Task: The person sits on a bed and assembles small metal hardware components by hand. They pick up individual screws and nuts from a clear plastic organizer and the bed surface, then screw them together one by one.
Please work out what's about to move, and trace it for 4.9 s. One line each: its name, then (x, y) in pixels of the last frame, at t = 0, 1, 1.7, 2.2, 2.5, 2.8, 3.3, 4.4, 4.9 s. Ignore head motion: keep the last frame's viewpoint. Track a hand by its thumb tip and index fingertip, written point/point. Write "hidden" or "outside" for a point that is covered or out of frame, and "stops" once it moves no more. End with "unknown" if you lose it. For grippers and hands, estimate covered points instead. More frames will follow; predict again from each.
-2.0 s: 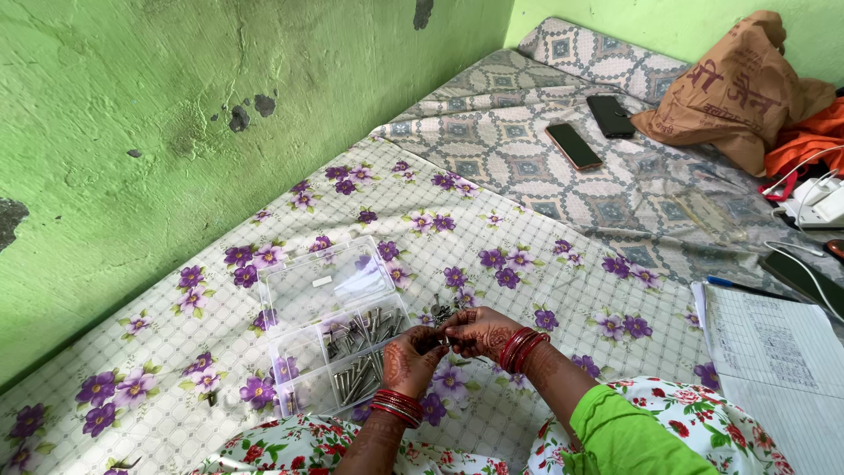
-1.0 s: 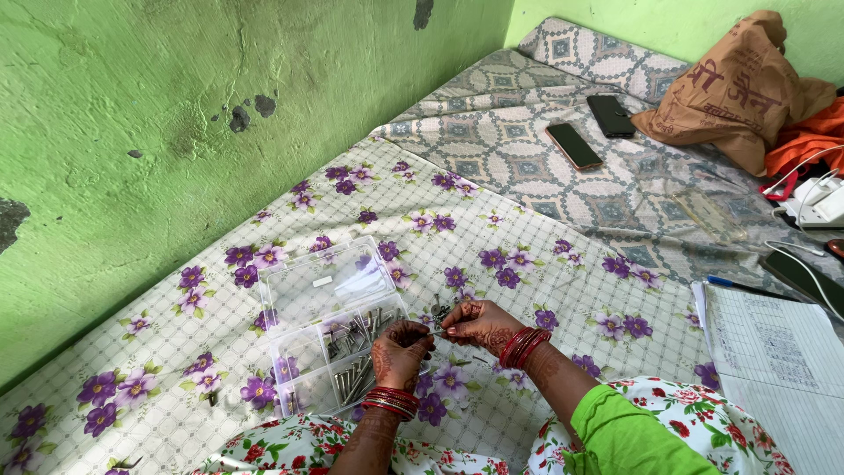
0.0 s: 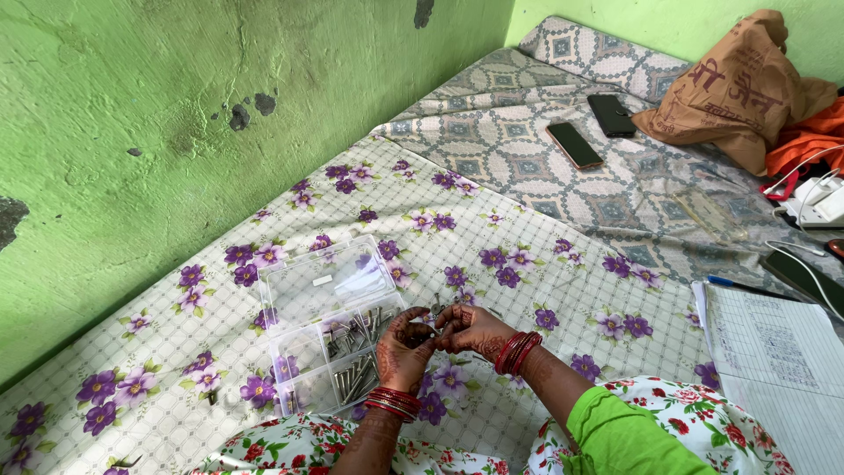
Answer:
small metal screw: (434, 332) (456, 353) (453, 349) hidden hidden hidden hidden hidden hidden
left hand: (440, 338)/(427, 312) (455, 370)/(455, 350) (449, 359)/(443, 351) (353, 333)/(349, 328) (345, 335)/(345, 330) (350, 334)/(346, 326) (363, 329)/(363, 321) (375, 329)/(377, 316) (382, 326)/(386, 314)
right hand: (446, 343)/(438, 327) (465, 369)/(458, 357) (466, 353)/(454, 339) (489, 298)/(489, 291) (509, 280)/(511, 275) (504, 289)/(502, 285) (478, 326)/(457, 318) (502, 330)/(475, 331) (496, 337)/(461, 337)

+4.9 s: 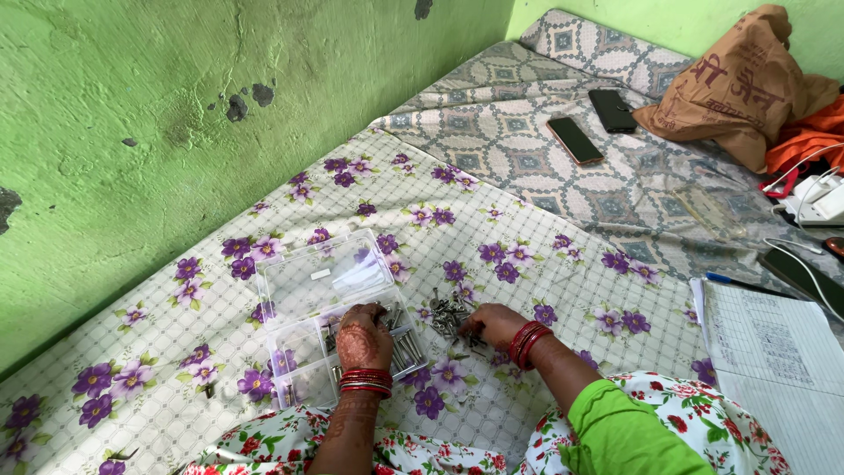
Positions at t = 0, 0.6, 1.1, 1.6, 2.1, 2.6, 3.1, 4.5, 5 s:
left hand: (377, 321)/(381, 308) (387, 323)/(391, 311) (418, 340)/(428, 330) (436, 343)/(431, 330) (444, 343)/(435, 334) (437, 337)/(435, 329) (434, 334)/(434, 327) (267, 333)/(279, 321) (291, 338)/(303, 332)
right hand: (492, 332)/(457, 332) (466, 350)/(463, 350) (470, 341)/(468, 342) (445, 336)/(446, 334) (440, 344)/(444, 330) (439, 343)/(442, 332) (486, 314)/(483, 312) (486, 331)/(483, 327) (491, 327)/(486, 323)

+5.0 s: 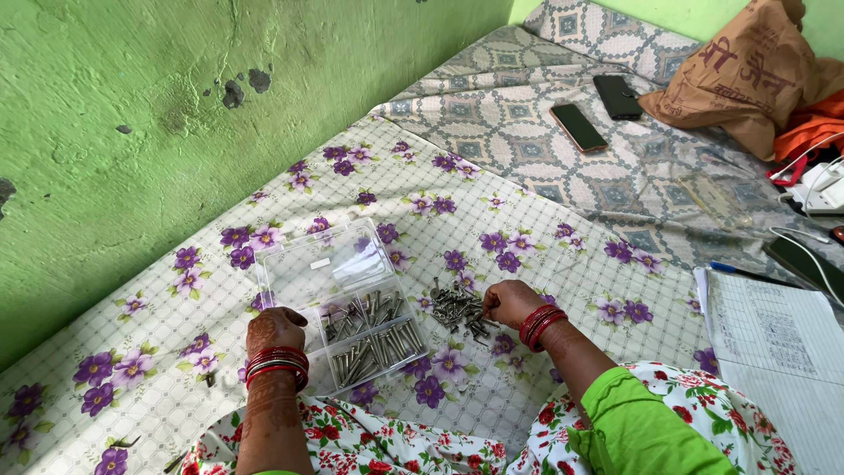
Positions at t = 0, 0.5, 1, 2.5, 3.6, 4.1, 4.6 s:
left hand: (292, 327)/(303, 322) (358, 315)/(369, 305) (405, 340)/(418, 331) (435, 337)/(432, 332) (429, 336)/(429, 324) (344, 318)/(341, 311) (380, 309)/(377, 301)
right hand: (492, 316)/(487, 312) (488, 327)/(484, 323) (488, 319)/(487, 321) (438, 332)/(439, 319) (437, 332)/(438, 320) (463, 298)/(461, 294) (489, 304)/(489, 303)

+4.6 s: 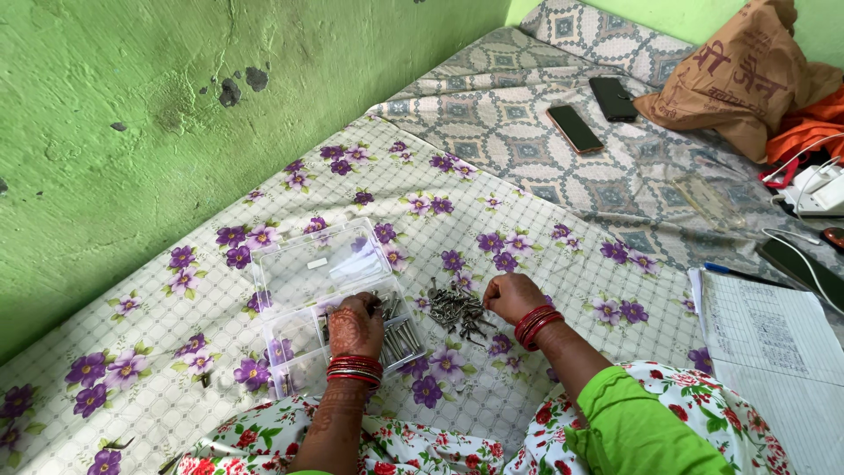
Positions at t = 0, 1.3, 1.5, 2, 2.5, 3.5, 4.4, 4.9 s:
small metal screw: hidden hidden (457, 309) (436, 323) (435, 325) (420, 323) hidden hidden
left hand: (379, 309)/(376, 301) (399, 320)/(399, 311) (418, 327)/(418, 319) (434, 331)/(434, 325) (436, 335)/(433, 325) (418, 321)/(421, 315) (412, 328)/(414, 315) (269, 364)/(263, 363)
right hand: (487, 305)/(488, 304) (473, 319)/(476, 311) (460, 314)/(458, 304) (434, 330)/(434, 307) (435, 334)/(429, 311) (475, 319)/(467, 313) (479, 319)/(471, 316) (481, 322)/(472, 319)

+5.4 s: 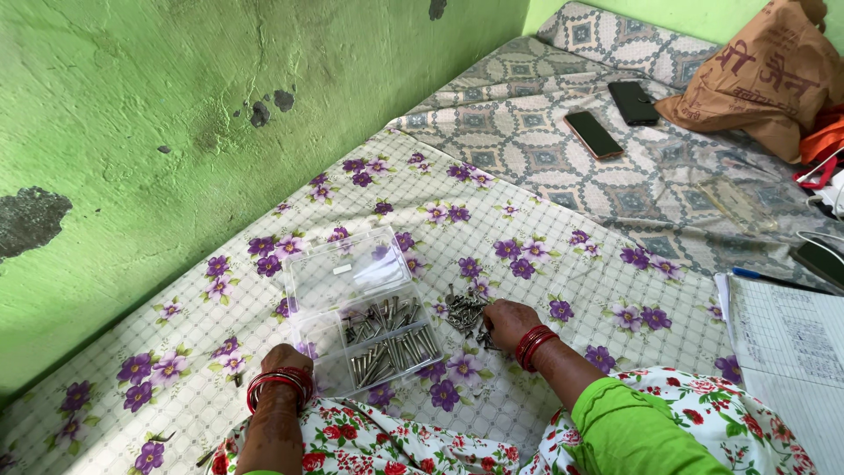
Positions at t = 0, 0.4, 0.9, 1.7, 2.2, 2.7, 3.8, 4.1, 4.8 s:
small metal screw: hidden hidden hidden hidden hidden hidden hidden (468, 323) (449, 335)
left hand: (303, 366)/(296, 367) (310, 356)/(303, 358) (315, 351)/(311, 351) (326, 350)/(332, 346) (227, 358)/(219, 363) (264, 354)/(266, 352) (357, 367)/(356, 363) (420, 334)/(418, 330) (448, 338)/(441, 329)
right hand: (498, 328)/(493, 327) (500, 331)/(493, 329) (498, 331)/(492, 328) (497, 333)/(491, 329) (500, 332)/(491, 330) (499, 332)/(490, 329) (489, 331)/(479, 327) (472, 318)/(467, 316) (453, 333)/(448, 330)

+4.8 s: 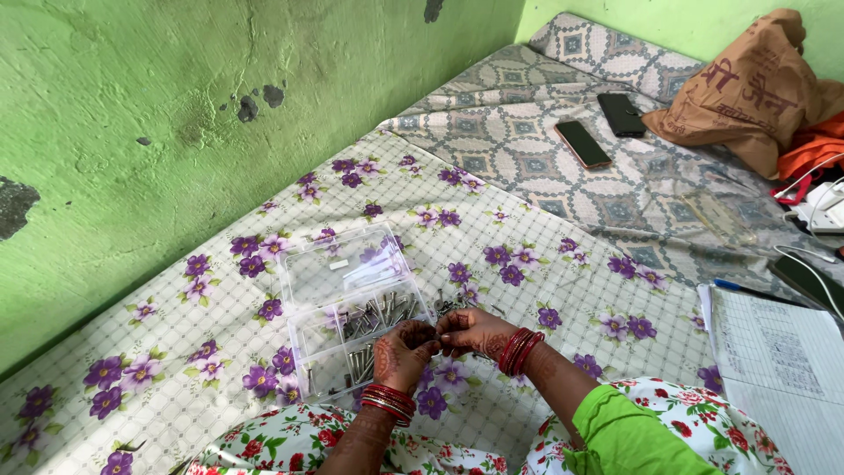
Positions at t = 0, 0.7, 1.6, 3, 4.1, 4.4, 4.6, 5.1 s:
small metal screw: hidden hidden hidden hidden (432, 335) (433, 335) (434, 335) (460, 370)
left hand: (437, 343)/(431, 334) (444, 350)/(440, 339) (339, 351)/(339, 350) (427, 377)/(445, 362) (432, 339)/(432, 337) (434, 339)/(427, 335) (434, 340)/(431, 334) (469, 380)/(468, 382)
right hand: (442, 337)/(437, 335) (441, 345)/(440, 341) (460, 316)/(456, 314) (486, 320)/(483, 321) (435, 335)/(433, 322) (435, 338)/(432, 320) (436, 340)/(433, 321) (466, 371)/(462, 363)

